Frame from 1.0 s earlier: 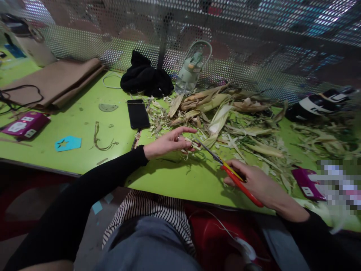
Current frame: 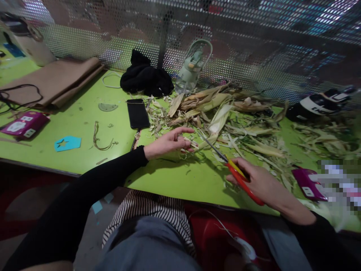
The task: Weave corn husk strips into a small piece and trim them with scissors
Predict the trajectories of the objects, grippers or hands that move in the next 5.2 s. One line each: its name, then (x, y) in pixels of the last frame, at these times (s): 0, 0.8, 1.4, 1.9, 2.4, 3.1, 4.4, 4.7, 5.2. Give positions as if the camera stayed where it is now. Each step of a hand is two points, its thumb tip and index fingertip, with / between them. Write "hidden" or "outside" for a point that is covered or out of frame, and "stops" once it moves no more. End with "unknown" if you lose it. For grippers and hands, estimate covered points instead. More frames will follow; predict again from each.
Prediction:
scissors with red and yellow handles: (230, 164) (224, 165) (221, 154) (222, 160) (211, 164) (211, 165) (210, 165) stops
small woven corn husk piece: (188, 147) (187, 146) (186, 139) (184, 136) (185, 134) (184, 134) (185, 132) (185, 134) (186, 135)
left hand: (191, 142)/(195, 133) (193, 147)/(193, 146) (187, 136)/(190, 127) (187, 134)/(188, 125) (186, 133)/(187, 123) (185, 131)/(183, 116) (189, 131)/(185, 129) (189, 133)/(184, 133) (189, 134)/(185, 133)
right hand: (219, 172)/(228, 171) (219, 171)/(221, 168) (219, 158)/(225, 160) (222, 167)/(212, 168) (212, 171)/(205, 176) (210, 171)/(208, 180) (209, 171)/(202, 175) (204, 171)/(199, 175) (207, 167)/(203, 179)

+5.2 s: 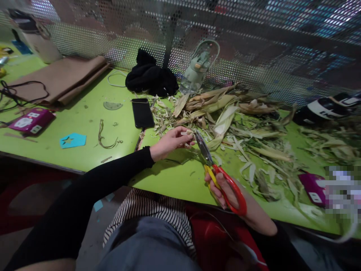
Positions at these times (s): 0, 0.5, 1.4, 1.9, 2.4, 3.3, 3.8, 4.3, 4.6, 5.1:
scissors with red and yellow handles: (214, 167) (225, 167) (211, 171) (210, 171) (209, 171) (221, 167) (237, 156) stops
small woven corn husk piece: (191, 136) (190, 136) (191, 136) (190, 137) (190, 137) (188, 136) (188, 138) (192, 140) (192, 143) (191, 145)
left hand: (195, 135)/(190, 134) (194, 135)/(190, 135) (193, 135)/(192, 132) (195, 137)/(193, 134) (193, 137)/(191, 135) (193, 135)/(191, 132) (188, 134)/(187, 133) (192, 139)/(189, 136) (193, 138)/(190, 140) (192, 138)/(188, 142)
right hand: (213, 169)/(207, 181) (227, 172)/(211, 179) (219, 174)/(201, 185) (214, 175)/(205, 185) (213, 175)/(202, 183) (211, 169)/(221, 176) (235, 156)/(238, 154) (193, 135)/(193, 139) (193, 139)/(193, 142) (192, 140)/(192, 143)

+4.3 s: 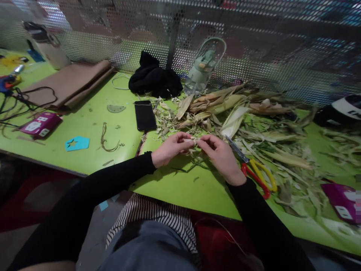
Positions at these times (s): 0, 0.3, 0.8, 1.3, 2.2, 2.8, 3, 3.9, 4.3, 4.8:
small woven corn husk piece: (195, 144) (195, 147) (194, 149) (198, 147) (198, 147) (195, 148) (197, 146) (196, 146) (198, 149) (201, 150)
left hand: (195, 142)/(192, 139) (196, 142)/(193, 143) (195, 142)/(191, 145) (191, 137)/(193, 142) (195, 142)/(194, 145) (195, 139)/(193, 145) (198, 140)/(194, 147) (198, 140)/(194, 145) (199, 147)/(195, 145) (202, 150)/(199, 151)
right hand: (196, 139)/(196, 142) (196, 142)/(197, 146) (195, 144)/(196, 146) (201, 142)/(201, 144) (203, 141)/(202, 142) (198, 144)/(198, 148) (199, 144)/(200, 148) (202, 146)/(203, 150) (200, 147)/(200, 149) (203, 145)/(205, 150)

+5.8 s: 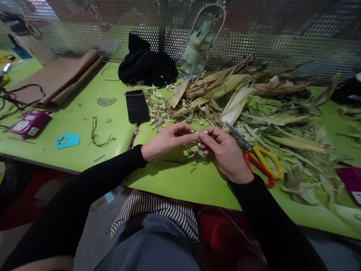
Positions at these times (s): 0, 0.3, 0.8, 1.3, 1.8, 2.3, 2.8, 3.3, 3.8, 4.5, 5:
small woven corn husk piece: (197, 142) (193, 140) (196, 135) (194, 135) (199, 132) (198, 134) (196, 134) (200, 135) (201, 133) (196, 139) (199, 138)
left hand: (198, 135)/(193, 135) (197, 135)/(190, 136) (197, 134)/(194, 131) (197, 130)/(194, 133) (201, 135)/(194, 131) (196, 136)/(193, 135) (193, 138)/(190, 137) (196, 136)/(195, 135) (202, 133)/(198, 133) (203, 138)/(199, 142) (205, 138)/(201, 144)
right hand: (197, 134)/(198, 136) (188, 141)/(189, 142) (192, 134)/(193, 134) (193, 134)/(194, 136) (198, 132)/(198, 130) (197, 133)/(198, 135) (194, 135)/(197, 137) (199, 134)/(200, 137) (205, 129)/(204, 132) (198, 134)/(199, 135) (206, 128)/(202, 127)

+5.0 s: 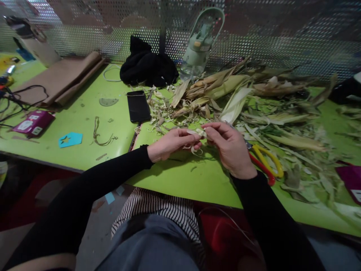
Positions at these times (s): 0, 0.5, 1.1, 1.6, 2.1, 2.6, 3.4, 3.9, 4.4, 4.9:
left hand: (204, 137)/(201, 143) (203, 137)/(198, 140) (201, 135)/(199, 140) (200, 134)/(196, 131) (196, 124)/(195, 131) (194, 122)/(192, 132) (196, 130)/(192, 132) (195, 128)/(192, 131) (194, 128)/(192, 128) (197, 128)/(193, 131)
right hand: (205, 127)/(202, 127) (205, 124)/(202, 128) (206, 124)/(202, 129) (196, 133)/(198, 133) (199, 131)/(200, 134) (202, 129)/(203, 129) (199, 133)/(199, 134) (196, 134)/(196, 132) (196, 134)/(194, 133) (197, 130)/(199, 127)

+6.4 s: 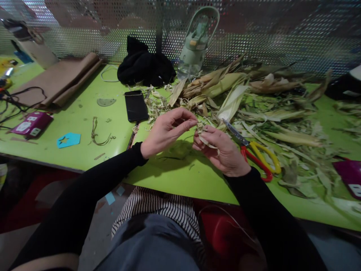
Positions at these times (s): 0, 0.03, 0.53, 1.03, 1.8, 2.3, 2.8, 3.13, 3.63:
scissors with red and yellow handles: (247, 145) (247, 145) (247, 145) (247, 145) (247, 145) (248, 144) (247, 146) (239, 145) (239, 150)
small woven corn husk piece: (201, 132) (201, 132) (197, 127) (197, 131) (192, 126) (188, 123) (191, 129) (193, 135) (193, 140)
left hand: (197, 121)/(195, 122) (197, 120)/(195, 121) (199, 128)/(194, 126) (198, 127)/(194, 124) (193, 125)/(188, 120) (192, 119)/(190, 121) (195, 130)/(192, 134) (194, 139)/(191, 143) (193, 144)/(192, 148)
right hand: (197, 133)/(198, 134) (196, 133)/(197, 134) (195, 129)/(197, 127) (200, 126)/(199, 127) (209, 120)/(203, 122) (250, 155)/(253, 153) (242, 159)/(248, 150) (236, 161)/(241, 146) (237, 160)/(242, 152)

